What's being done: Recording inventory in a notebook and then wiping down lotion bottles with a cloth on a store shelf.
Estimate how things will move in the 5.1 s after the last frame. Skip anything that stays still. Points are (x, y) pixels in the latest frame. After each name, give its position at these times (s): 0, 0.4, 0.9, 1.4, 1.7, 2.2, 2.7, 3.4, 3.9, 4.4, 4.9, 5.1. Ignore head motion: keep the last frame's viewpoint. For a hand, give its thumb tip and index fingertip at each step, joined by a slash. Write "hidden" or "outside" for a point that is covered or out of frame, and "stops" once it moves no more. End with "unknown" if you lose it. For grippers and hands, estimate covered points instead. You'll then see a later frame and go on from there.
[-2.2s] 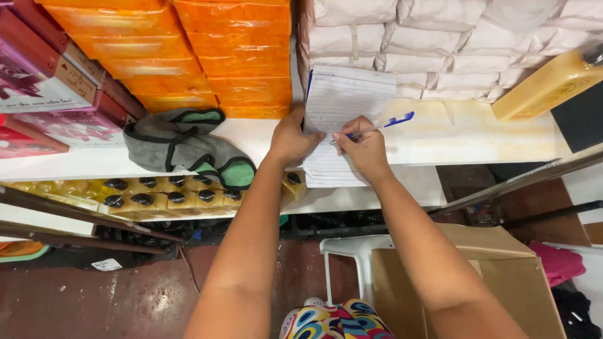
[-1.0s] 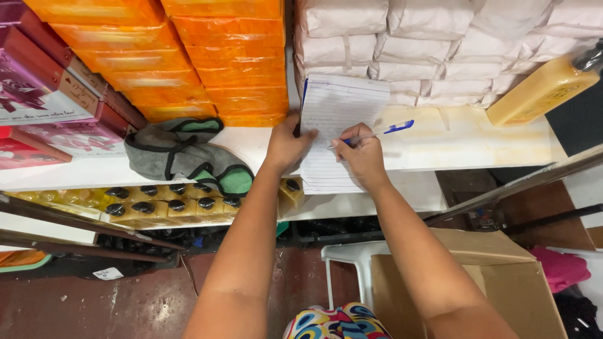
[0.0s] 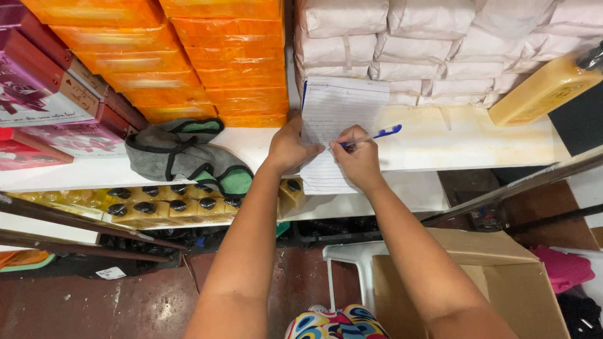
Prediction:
blue ballpoint pen: (366, 138) (362, 143) (364, 140) (366, 138) (360, 145) (374, 133) (377, 131) (368, 134) stops
left hand: (323, 149)/(308, 118) (320, 145)/(306, 124) (316, 134)/(305, 124) (316, 133)/(306, 119) (316, 133)/(306, 121) (315, 134)/(305, 121) (322, 147)/(304, 120) stops
right hand: (331, 144)/(340, 143) (329, 145)/(339, 145) (329, 145)/(340, 144) (330, 144)/(340, 144) (328, 145)/(337, 146) (338, 137)/(346, 136) (345, 131)/(350, 133) (332, 142)/(342, 142) stops

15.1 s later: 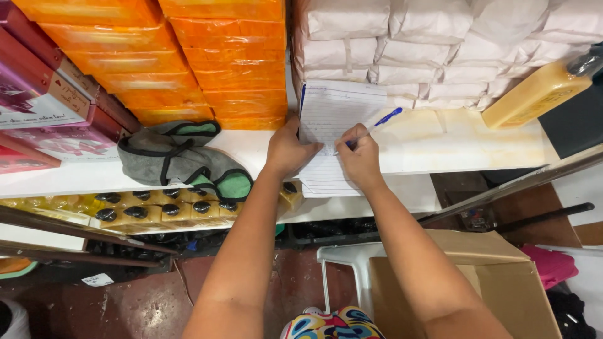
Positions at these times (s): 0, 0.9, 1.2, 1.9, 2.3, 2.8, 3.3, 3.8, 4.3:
blue ballpoint pen: (369, 130) (372, 129) (368, 130) (377, 131) (369, 132) (368, 131) (383, 128) (377, 136) (376, 136)
right hand: (336, 142)/(344, 143) (337, 141)/(345, 141) (337, 141)/(344, 141) (341, 140)/(351, 141) (336, 142)/(345, 144) (336, 142)/(345, 143) (345, 137)/(354, 136) (341, 143)/(350, 143) (340, 145)/(348, 146)

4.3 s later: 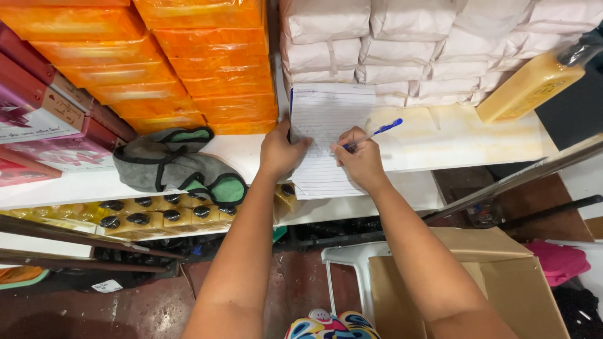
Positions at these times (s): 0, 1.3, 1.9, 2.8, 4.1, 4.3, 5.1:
blue ballpoint pen: (367, 137) (368, 139) (374, 137) (370, 137) (384, 138) stops
right hand: (332, 147)/(341, 148) (334, 147)/(343, 148) (338, 144)/(348, 145) (337, 145)/(347, 146) (347, 144)/(356, 143) stops

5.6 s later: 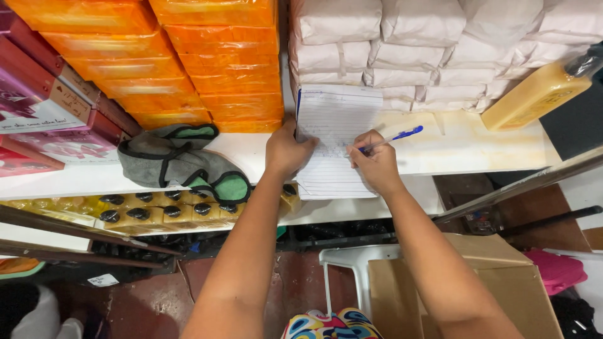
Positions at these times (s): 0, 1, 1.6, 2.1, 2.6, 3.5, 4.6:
blue ballpoint pen: (385, 141) (387, 141) (388, 141) (387, 139) (389, 139) (392, 129) (384, 133)
right hand: (348, 150)/(356, 149) (349, 148)/(357, 148) (350, 148)/(359, 147) (349, 147)/(358, 147) (352, 147)/(361, 147) (359, 136)/(361, 140) (347, 148)/(355, 146)

